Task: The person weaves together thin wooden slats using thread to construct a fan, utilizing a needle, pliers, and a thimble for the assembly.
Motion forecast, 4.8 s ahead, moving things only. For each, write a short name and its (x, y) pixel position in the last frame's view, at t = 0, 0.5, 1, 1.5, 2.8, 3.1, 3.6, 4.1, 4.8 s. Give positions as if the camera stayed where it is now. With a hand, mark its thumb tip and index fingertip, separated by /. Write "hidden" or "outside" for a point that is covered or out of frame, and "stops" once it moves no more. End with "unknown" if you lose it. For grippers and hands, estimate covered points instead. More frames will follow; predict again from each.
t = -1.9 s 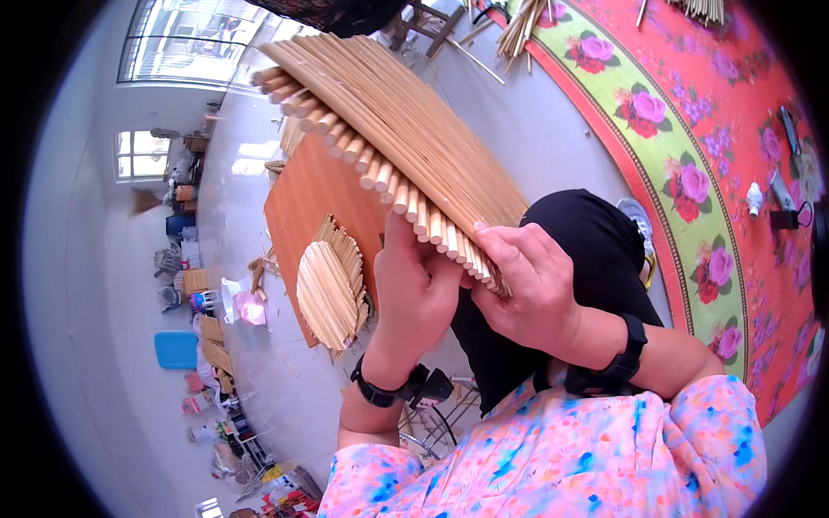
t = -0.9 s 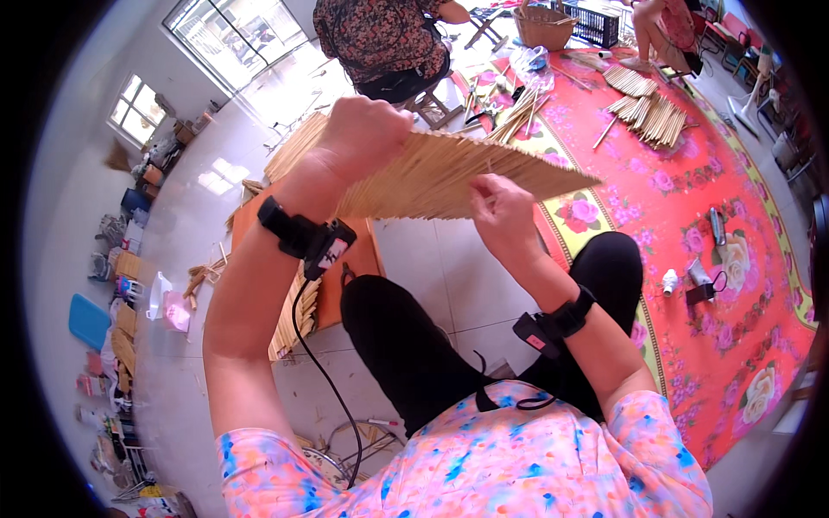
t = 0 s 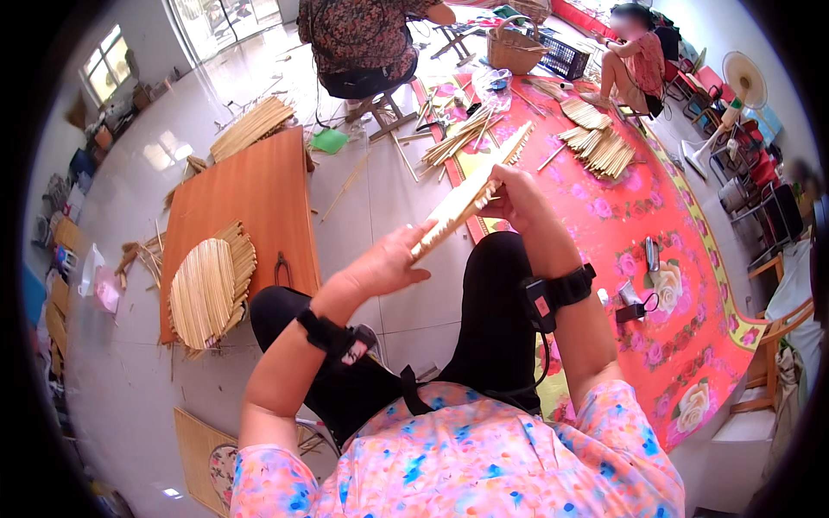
woven wooden slat panel: (469, 197) (423, 240) (427, 239) (409, 228) (415, 233) (414, 228) (411, 227) (379, 228) (379, 228)
dark metal pliers: (281, 269) (281, 269) (281, 269) (281, 269) (405, 265) (427, 255) (413, 257) (356, 253) (288, 271)
needle with white thread: hidden hidden hidden hidden hidden hidden (423, 237) (361, 213) (397, 189)
left hand: (424, 281)/(430, 220) (449, 361)/(439, 298) (453, 368)/(443, 301) (314, 261)/(307, 248) (420, 300)/(411, 307) (439, 288)/(433, 289) (418, 293)/(408, 295) (370, 299)/(353, 301) (299, 283)/(290, 278)
right hand: (486, 174)/(479, 182) (461, 244)/(456, 243) (444, 208)/(469, 217) (432, 223)/(462, 219) (443, 238)/(465, 237) (447, 236)/(463, 235) (442, 238)/(460, 235) (398, 212)/(402, 196) (412, 193)/(406, 197)

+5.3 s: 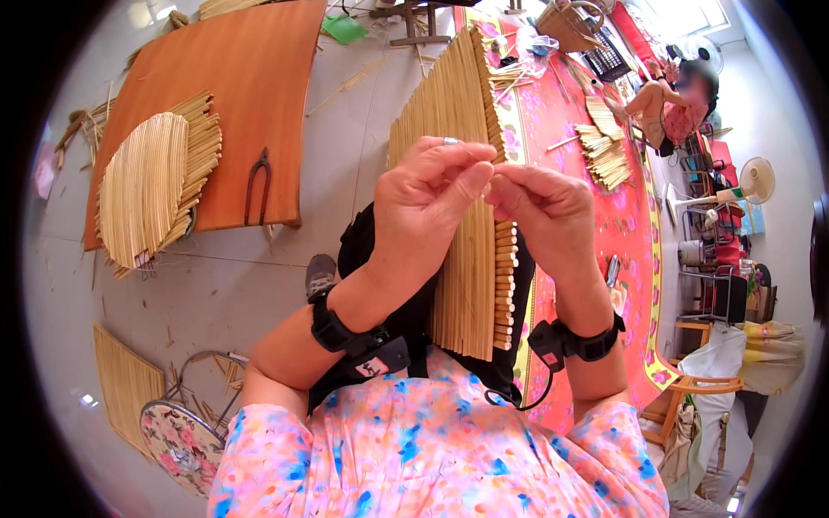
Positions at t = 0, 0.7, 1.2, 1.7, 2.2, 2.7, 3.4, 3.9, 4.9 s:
woven wooden slat panel: (464, 214) (464, 180) (470, 182) (473, 174) (473, 178) (475, 183) (460, 206) (508, 212) (481, 176)
needle with white thread: (492, 168) (479, 190) (436, 171) (518, 146) (458, 172) (375, 147) (436, 187) (493, 227) (340, 103)
left hand: (483, 171)/(490, 156) (475, 196)/(471, 190) (417, 161)/(418, 172) (508, 163)/(501, 171) (444, 161)/(438, 173) (380, 163)/(386, 164) (361, 265)/(365, 279) (487, 234)/(484, 251) (342, 113)/(339, 107)
right hand: (495, 178)/(486, 170) (488, 209)/(500, 206) (499, 206)/(510, 210) (498, 192)/(522, 197) (497, 189)/(519, 199) (503, 215)/(512, 190) (360, 333)/(431, 228) (561, 254)/(520, 164) (517, 181)/(523, 172)

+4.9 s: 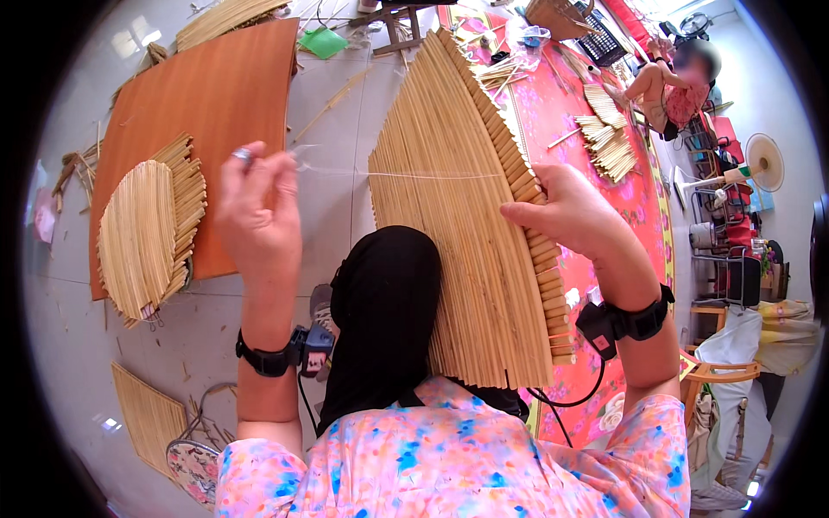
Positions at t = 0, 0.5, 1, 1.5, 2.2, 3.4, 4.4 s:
woven wooden slat panel: (469, 207) (465, 206) (465, 211) (461, 206) (423, 234) (458, 208) (458, 200)
needle with white thread: (301, 158) (482, 182) (464, 184) (375, 160) (276, 165) (426, 176) (475, 179)
left hand: (303, 169)/(300, 162) (473, 185)/(470, 172) (463, 165)/(472, 173) (359, 149)/(364, 146) (276, 171)/(291, 152) (408, 184)/(406, 185) (453, 189)/(457, 182)
right hand: (508, 213)/(515, 197) (500, 221)/(506, 199) (501, 214)/(502, 202) (506, 208)/(505, 203) (412, 182)/(395, 107) (505, 241)/(511, 180) (501, 249)/(503, 199)

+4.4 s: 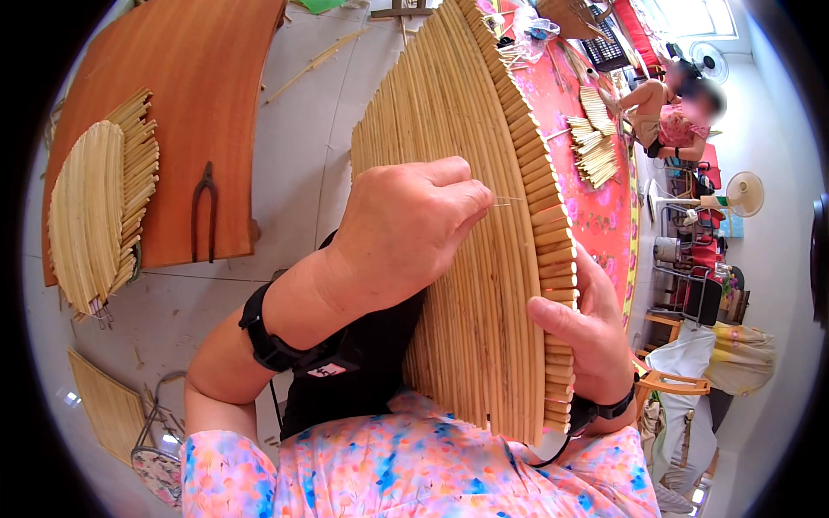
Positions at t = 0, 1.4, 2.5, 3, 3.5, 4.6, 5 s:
woven wooden slat panel: (477, 220) (483, 222) (463, 186) (488, 219) (487, 223) (491, 180) (485, 179)
needle with white thread: (503, 201) (508, 200) hidden (472, 194) (479, 198) (405, 198) hidden
left hand: (474, 207)/(481, 199) (466, 204)/(476, 198) (361, 185)/(383, 179) (445, 193)/(461, 187) (441, 195)/(450, 191) (397, 187)/(420, 179) (405, 190)/(420, 183)
right hand: (531, 300)/(527, 226) (531, 311)/(527, 233) (446, 369)/(474, 218) (502, 346)/(507, 215) (542, 323)/(510, 219) (495, 294)/(496, 208) (493, 298)/(489, 208)

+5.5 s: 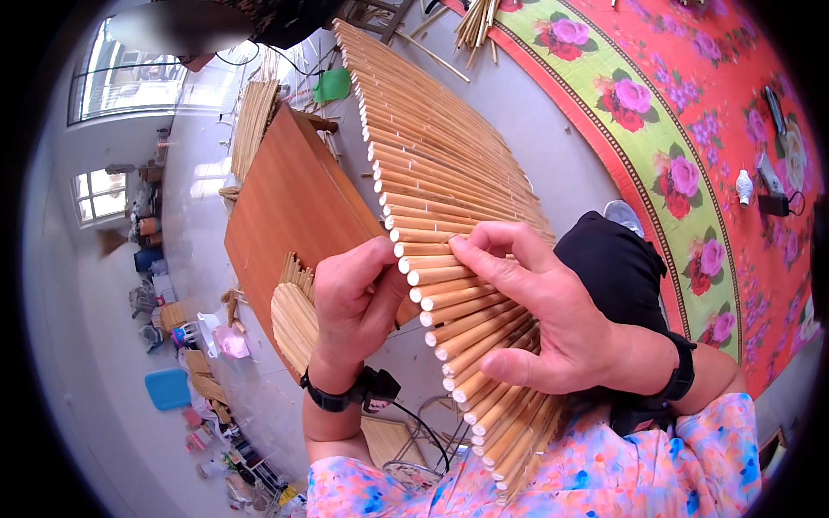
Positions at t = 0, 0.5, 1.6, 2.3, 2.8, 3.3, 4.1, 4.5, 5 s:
woven wooden slat panel: (451, 218) (443, 223) (495, 248) (500, 251) (499, 257) (509, 253) (504, 247) stops
needle with white thread: hidden hidden (494, 223) (496, 236) (463, 246) (458, 250) (460, 247) (466, 246) (469, 246)
left hand: (413, 263)/(411, 255) (399, 263)/(407, 250) (489, 235)/(482, 225) (476, 238)/(453, 242) (452, 252)/(434, 259) (444, 254)/(426, 261) (435, 262)/(438, 251) stops
right hand: (478, 374)/(460, 240) (436, 376)/(462, 250) (532, 291)/(593, 272) (525, 269)/(571, 261) (523, 267)/(560, 254) (536, 266)/(569, 246) (530, 277)/(564, 266) stops

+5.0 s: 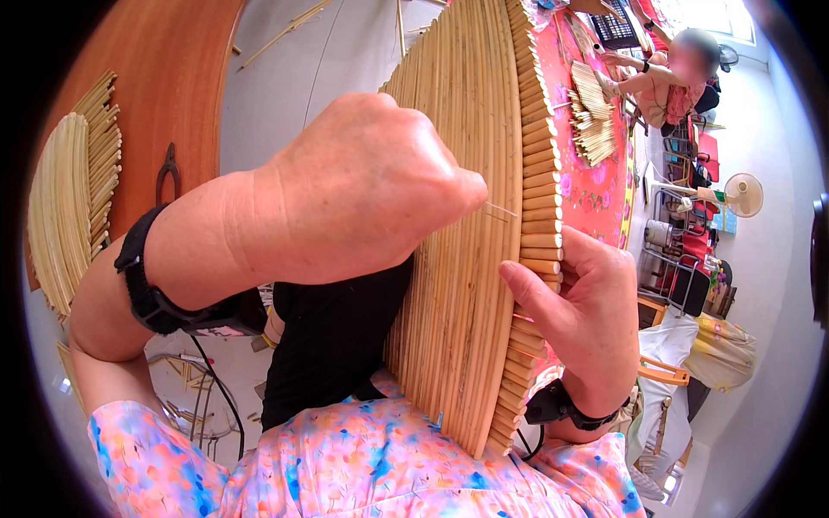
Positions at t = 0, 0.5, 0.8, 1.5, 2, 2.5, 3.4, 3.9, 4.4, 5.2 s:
woven wooden slat panel: (479, 227) (480, 227) (479, 227) (479, 227) (478, 226) (478, 226) (478, 229) (476, 230) (475, 221) (473, 192)
needle with white thread: (497, 214) (492, 207) (493, 210) (493, 210) (496, 212) (493, 211) (494, 211) (495, 215) (456, 205) (391, 207)
left hand: (423, 199)/(446, 192) (418, 192)/(441, 188) (418, 192)/(442, 189) (417, 191)/(444, 186) (418, 190)/(440, 186) (414, 190)/(436, 185) (413, 190)/(436, 188) (420, 191)/(437, 190) (415, 187)/(435, 186) (378, 195)/(402, 191)
right hand: (511, 268)/(534, 267) (507, 269)/(535, 269) (508, 269)/(535, 269) (507, 267)/(535, 271) (506, 268)/(534, 268) (507, 269)/(537, 270) (503, 268)/(536, 271) (499, 271)/(534, 277) (498, 294)/(498, 236) (449, 303)/(469, 229)

